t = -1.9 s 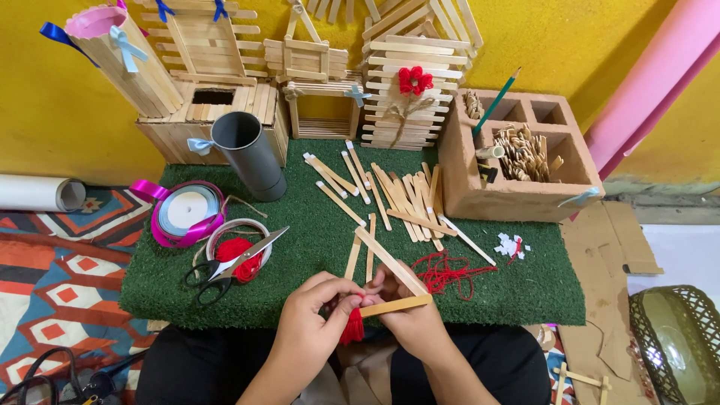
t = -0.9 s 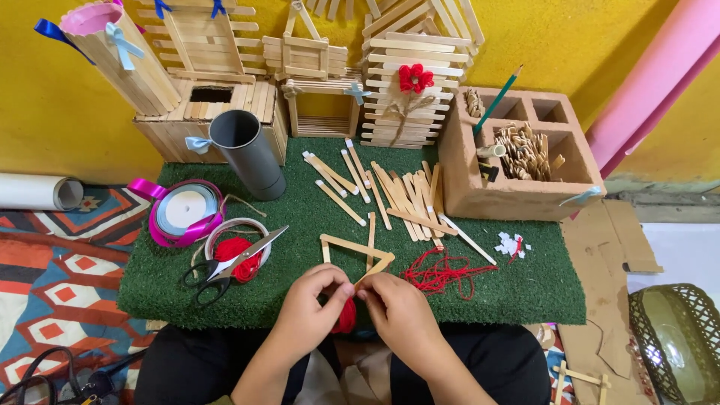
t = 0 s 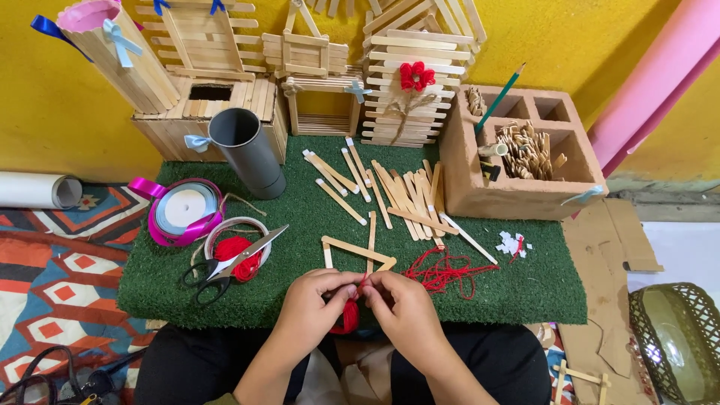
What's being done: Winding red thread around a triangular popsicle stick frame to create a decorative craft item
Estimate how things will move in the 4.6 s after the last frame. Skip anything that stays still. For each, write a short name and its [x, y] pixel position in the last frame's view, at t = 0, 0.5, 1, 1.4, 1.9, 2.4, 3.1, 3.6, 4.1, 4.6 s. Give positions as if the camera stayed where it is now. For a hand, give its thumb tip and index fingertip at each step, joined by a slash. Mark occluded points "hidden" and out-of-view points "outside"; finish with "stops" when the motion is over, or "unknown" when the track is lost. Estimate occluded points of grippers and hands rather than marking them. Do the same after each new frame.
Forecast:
triangular popsicle stick frame with red tassel: [352, 267] [352, 268] [351, 267] [351, 265] [349, 268] [351, 268] [350, 275] [303, 229] [342, 250] [337, 248]
short red thread strand: [363, 282] [362, 290] [357, 288] [358, 284] [345, 273] [363, 284] [374, 296] [352, 276] [361, 286] [360, 285]
left hand: [351, 295]/[362, 282] [355, 297]/[365, 284] [354, 296]/[360, 287] [352, 294]/[355, 288] [347, 282]/[346, 281] [359, 297]/[357, 290] [330, 274]/[324, 260] [277, 240]/[264, 222] [319, 261]/[306, 244] [316, 262]/[302, 243]
right hand: [368, 294]/[363, 290] [371, 295]/[363, 290] [417, 269]/[410, 263] [367, 292]/[362, 281] [375, 302]/[373, 292] [373, 285]/[369, 283] [408, 290]/[408, 288] [397, 305]/[395, 304] [401, 277]/[396, 280] [432, 269]/[440, 243]

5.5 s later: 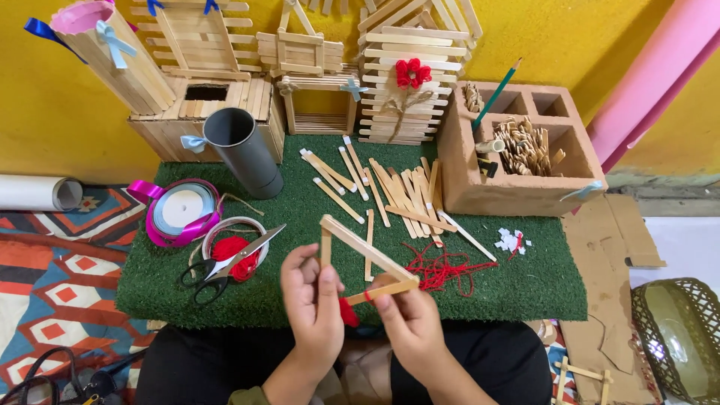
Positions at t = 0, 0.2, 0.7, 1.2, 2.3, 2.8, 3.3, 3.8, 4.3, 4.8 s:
triangular popsicle stick frame with red tassel: [357, 270] [376, 259] [369, 267] [368, 268] [361, 267] [367, 268] [351, 260] [367, 270] [389, 245] [389, 244]
short red thread strand: [368, 297] [395, 288] hidden hidden hidden hidden hidden hidden hidden hidden
left hand: [329, 273]/[319, 246] [354, 278]/[368, 264] [351, 282]/[366, 280] [355, 284]/[371, 295] [337, 276]/[353, 293] [353, 281]/[362, 296] [329, 268]/[338, 289] [350, 289]/[358, 284] [363, 279]/[365, 269] [356, 275]/[373, 270]
right hand: [379, 303]/[370, 289] [402, 287]/[395, 283] [378, 302]/[374, 297] [379, 302]/[366, 291] [367, 327]/[367, 337] [366, 308]/[359, 312] [348, 329]/[351, 341] [410, 282]/[397, 280] [424, 266]/[411, 262] [423, 268]/[411, 262]

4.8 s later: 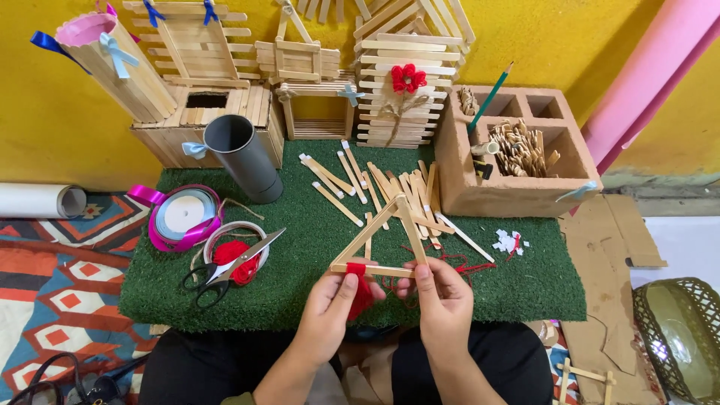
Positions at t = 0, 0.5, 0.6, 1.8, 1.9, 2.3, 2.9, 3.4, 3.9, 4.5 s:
triangular popsicle stick frame with red tassel: [386, 246] [391, 257] [391, 259] [412, 238] [419, 234] [428, 229] [371, 259] [373, 260] [372, 262] [358, 266]
left hand: [353, 278]/[370, 272] [368, 289]/[381, 291] [367, 293]/[381, 288] [377, 320]/[390, 322] [376, 327]/[390, 334] [352, 330]/[363, 309] [355, 298]/[371, 299] [362, 305]/[360, 275] [354, 300]/[352, 282] [346, 329]/[359, 324]
right hand: [420, 269]/[408, 264] [425, 269]/[412, 267] [425, 269]/[412, 266] [449, 259]/[435, 257] [454, 257]/[442, 254] [459, 253]/[449, 249] [411, 272]/[399, 270] [415, 273]/[404, 270] [414, 274]/[403, 272] [396, 274]/[386, 266]

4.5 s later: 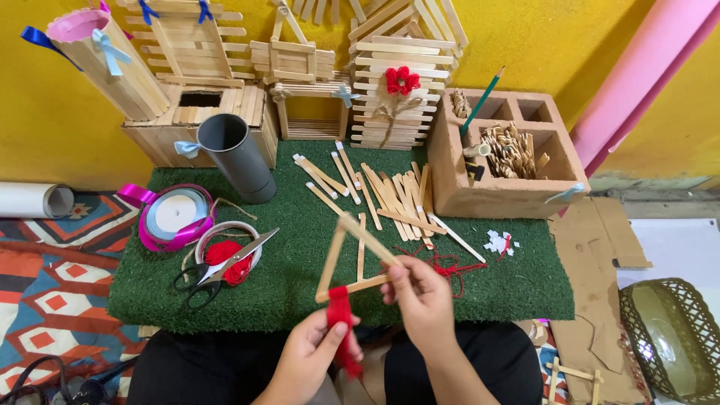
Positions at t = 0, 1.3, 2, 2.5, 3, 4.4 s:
triangular popsicle stick frame with red tassel: [356, 263] [334, 268] stops
loose red thread: [448, 268] [409, 272] [403, 271] [416, 278] [431, 276] [412, 262]
left hand: [343, 326]/[356, 321] [338, 360]/[358, 346] [387, 257]/[392, 253] [400, 279]/[404, 274] [418, 294]/[414, 291] [302, 210]/[308, 210]
right hand: [393, 271]/[383, 264] [423, 266]/[427, 266] [418, 277]/[409, 271] [431, 277]/[427, 272] [437, 288]/[435, 282] [455, 242]/[453, 238]

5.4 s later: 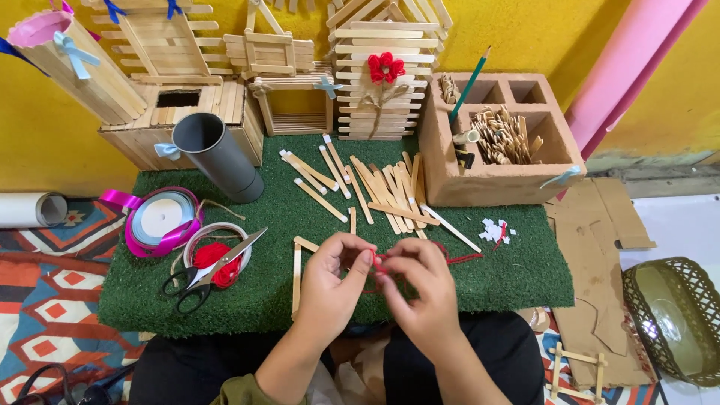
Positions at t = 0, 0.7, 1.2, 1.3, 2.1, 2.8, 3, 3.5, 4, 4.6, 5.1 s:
loose red thread: [379, 263] [409, 266] [415, 270] [415, 270] [419, 276] [410, 271] [410, 271] [412, 276] [403, 275] [392, 280] [413, 283]
left hand: [370, 258]/[374, 250] [374, 278]/[376, 274] [379, 291]/[381, 287] [377, 291]/[379, 288] [380, 305]/[382, 301] [364, 303]/[369, 299] [361, 303]/[366, 299] [368, 304]/[370, 303] [359, 292]/[363, 286] [350, 282]/[354, 277] [400, 307]/[399, 311]
right hand: [380, 283]/[383, 269] [444, 253]/[451, 242] [468, 255]/[473, 242] [461, 263]/[474, 245] [472, 259]/[478, 247] [448, 260]/[447, 242] [448, 255]/[446, 248] [463, 252]/[464, 242] [441, 287]/[438, 269] [422, 296]/[418, 303] [436, 266]/[430, 257]

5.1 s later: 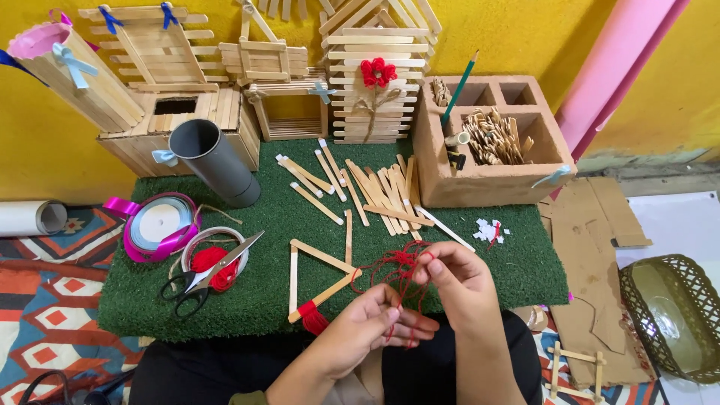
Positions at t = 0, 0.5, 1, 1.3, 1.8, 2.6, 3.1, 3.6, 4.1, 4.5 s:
loose red thread: [409, 283] [415, 282] [395, 277] [374, 291] [402, 280] [410, 278] [411, 276] [409, 278] [409, 282] [404, 276]
left hand: [396, 307]/[396, 311] [382, 302]/[382, 305] [392, 321]/[393, 285] [391, 311]/[399, 282] [389, 306]/[399, 325] [390, 306]/[405, 325] [387, 305]/[402, 326] [389, 309]/[406, 327] [383, 309]/[398, 327] [372, 300]/[388, 321]
right hand: [431, 266]/[426, 258] [446, 249]/[446, 243] [409, 287]/[407, 282] [379, 304]/[377, 300] [423, 267]/[420, 262] [449, 244]/[445, 234] [444, 248]/[443, 241] [445, 252]/[444, 242] [451, 253]/[441, 252] [440, 265]/[437, 259]

